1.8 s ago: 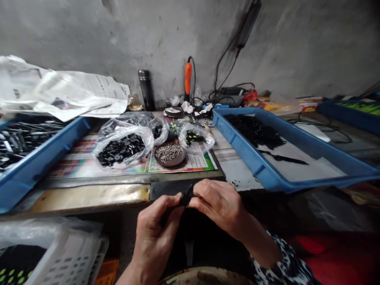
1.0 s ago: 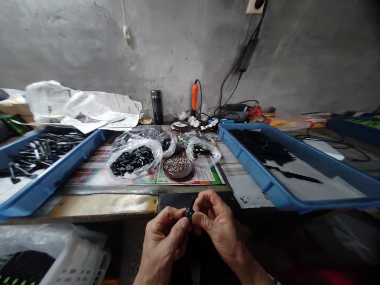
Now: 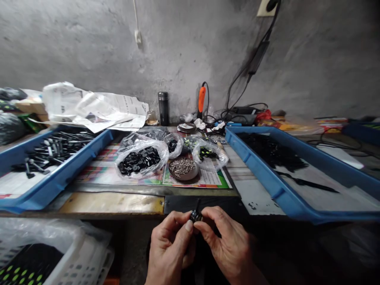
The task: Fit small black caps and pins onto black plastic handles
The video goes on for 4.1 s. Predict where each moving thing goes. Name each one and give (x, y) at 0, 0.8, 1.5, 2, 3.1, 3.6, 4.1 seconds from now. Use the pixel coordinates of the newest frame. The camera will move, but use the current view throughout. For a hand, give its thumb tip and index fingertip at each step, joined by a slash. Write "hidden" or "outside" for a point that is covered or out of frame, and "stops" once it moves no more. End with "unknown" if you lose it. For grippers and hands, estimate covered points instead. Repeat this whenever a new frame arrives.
black plastic handle with cap: (195, 215) (192, 215) (183, 211) (179, 205) (182, 199) (183, 200) (183, 202)
left hand: (198, 220)/(195, 225) (194, 219)/(194, 223) (183, 213)/(185, 217) (179, 207)/(182, 213) (183, 200)/(184, 207) (184, 201)/(185, 208) (184, 205)/(184, 208)
right hand: (200, 221)/(201, 216) (198, 219)/(198, 217) (190, 215)/(189, 211) (185, 209)/(185, 207) (189, 190)/(192, 176) (189, 193)/(191, 178) (182, 202)/(189, 203)

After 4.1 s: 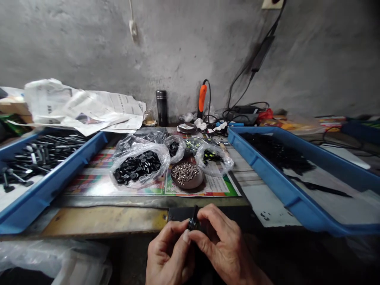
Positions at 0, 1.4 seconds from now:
left hand: (196, 229)/(194, 228) (196, 236)/(194, 238)
right hand: (193, 225)/(200, 223) (195, 230)/(198, 239)

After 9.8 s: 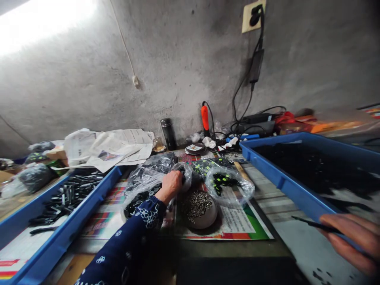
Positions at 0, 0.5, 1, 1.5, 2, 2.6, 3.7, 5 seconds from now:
small black plastic insert: hidden hidden (177, 189) (224, 270) (217, 280) outside outside outside
left hand: (183, 181)/(179, 180) (182, 180)/(179, 179) (184, 190)/(183, 198) outside outside outside outside outside

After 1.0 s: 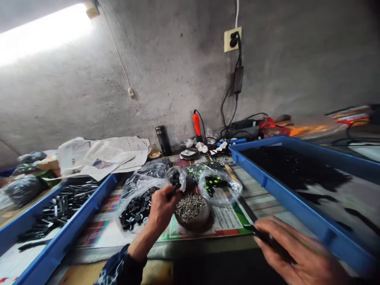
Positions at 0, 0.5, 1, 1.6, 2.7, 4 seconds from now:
black plastic handle: hidden (234, 271) (231, 281) outside outside outside
small black plastic insert: (172, 192) (214, 260) (207, 268) (203, 277) (201, 278) outside
left hand: (178, 193)/(178, 201) (218, 272)/(221, 275) outside outside outside/(216, 283) outside

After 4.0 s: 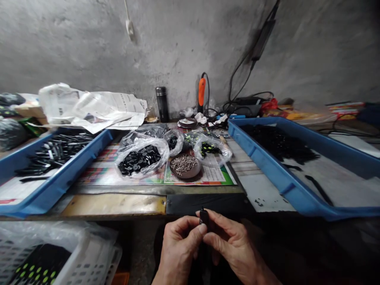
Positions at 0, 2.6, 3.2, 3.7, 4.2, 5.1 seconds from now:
black plastic handle: (204, 223) hidden hidden (162, 221) (182, 226) (187, 235)
small black cap: hidden hidden (155, 174) (170, 192) (189, 215) (189, 227)
right hand: (202, 233)/(193, 217) (145, 172)/(146, 173) (153, 179)/(155, 174) (182, 198)/(183, 198) (190, 207)/(193, 214) (189, 219)/(193, 228)

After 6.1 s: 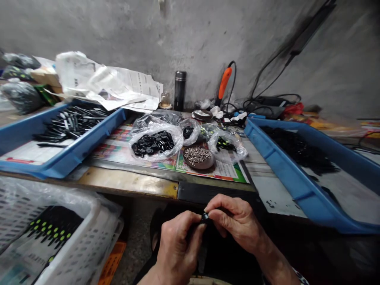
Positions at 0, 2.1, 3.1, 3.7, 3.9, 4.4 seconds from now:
black plastic handle: (202, 221) (183, 192) (197, 197) stops
left hand: (202, 224)/(207, 228) (186, 190)/(182, 201) (201, 197)/(194, 206) (203, 203)/(200, 207) (204, 203)/(199, 208) (207, 203)/(200, 212)
right hand: (208, 210)/(206, 217) (207, 168)/(203, 168) (204, 198)/(203, 204) (207, 198)/(204, 206) (199, 196)/(206, 200) (197, 196)/(198, 207)

